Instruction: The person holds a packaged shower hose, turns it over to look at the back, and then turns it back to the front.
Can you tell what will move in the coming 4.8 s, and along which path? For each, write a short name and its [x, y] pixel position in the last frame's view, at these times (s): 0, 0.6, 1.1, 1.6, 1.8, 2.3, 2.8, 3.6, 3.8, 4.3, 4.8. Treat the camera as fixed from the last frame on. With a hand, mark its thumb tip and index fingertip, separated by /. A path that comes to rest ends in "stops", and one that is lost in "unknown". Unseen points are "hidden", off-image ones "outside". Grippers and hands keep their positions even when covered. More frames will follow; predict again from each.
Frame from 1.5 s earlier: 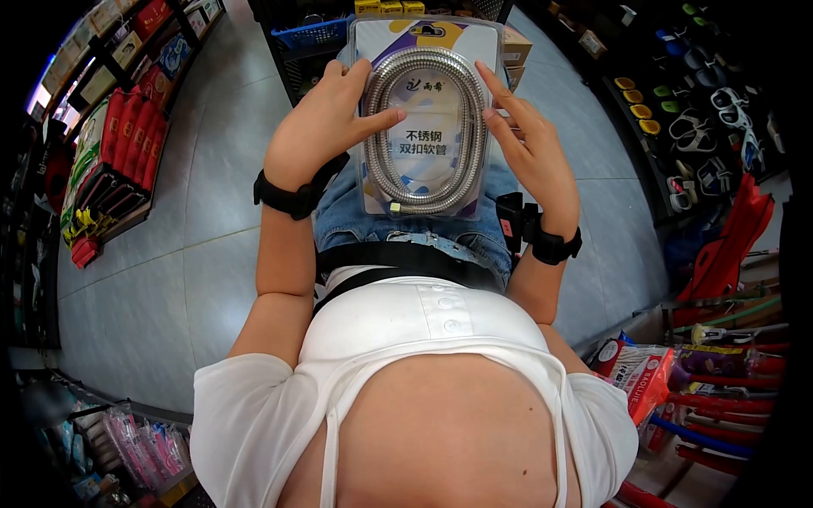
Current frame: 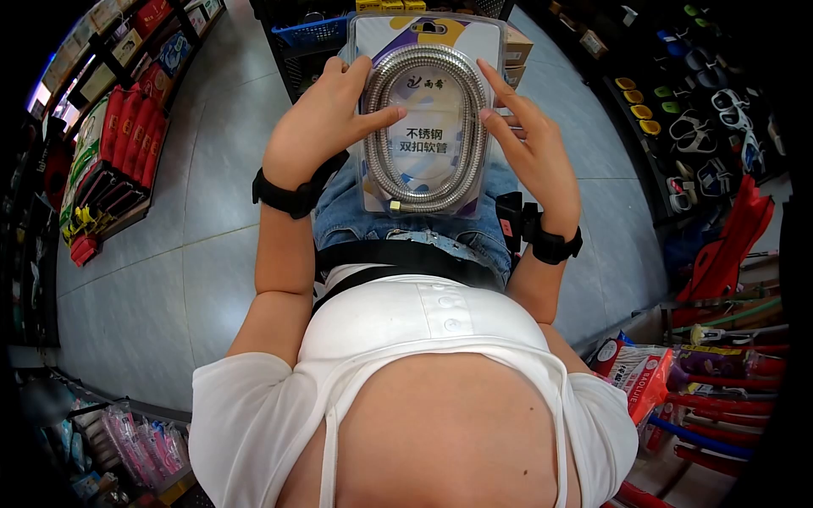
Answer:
left hand: [403, 118]/[369, 73] [406, 117]/[371, 72] [405, 118]/[370, 72] [404, 112]/[365, 72] [405, 115]/[365, 72] [402, 115]/[362, 82] [397, 107]/[359, 82] [397, 99]/[358, 86] [396, 95]/[360, 86] [395, 102]/[363, 84] [402, 107]/[367, 81]
right hand: [484, 114]/[483, 66] [488, 103]/[488, 66] [478, 127]/[487, 67] [485, 106]/[486, 64] [482, 109]/[488, 65] [459, 125]/[485, 65] [455, 129]/[482, 63] [479, 102]/[490, 69] [478, 104]/[489, 70] [469, 115]/[487, 70] [467, 120]/[491, 71]

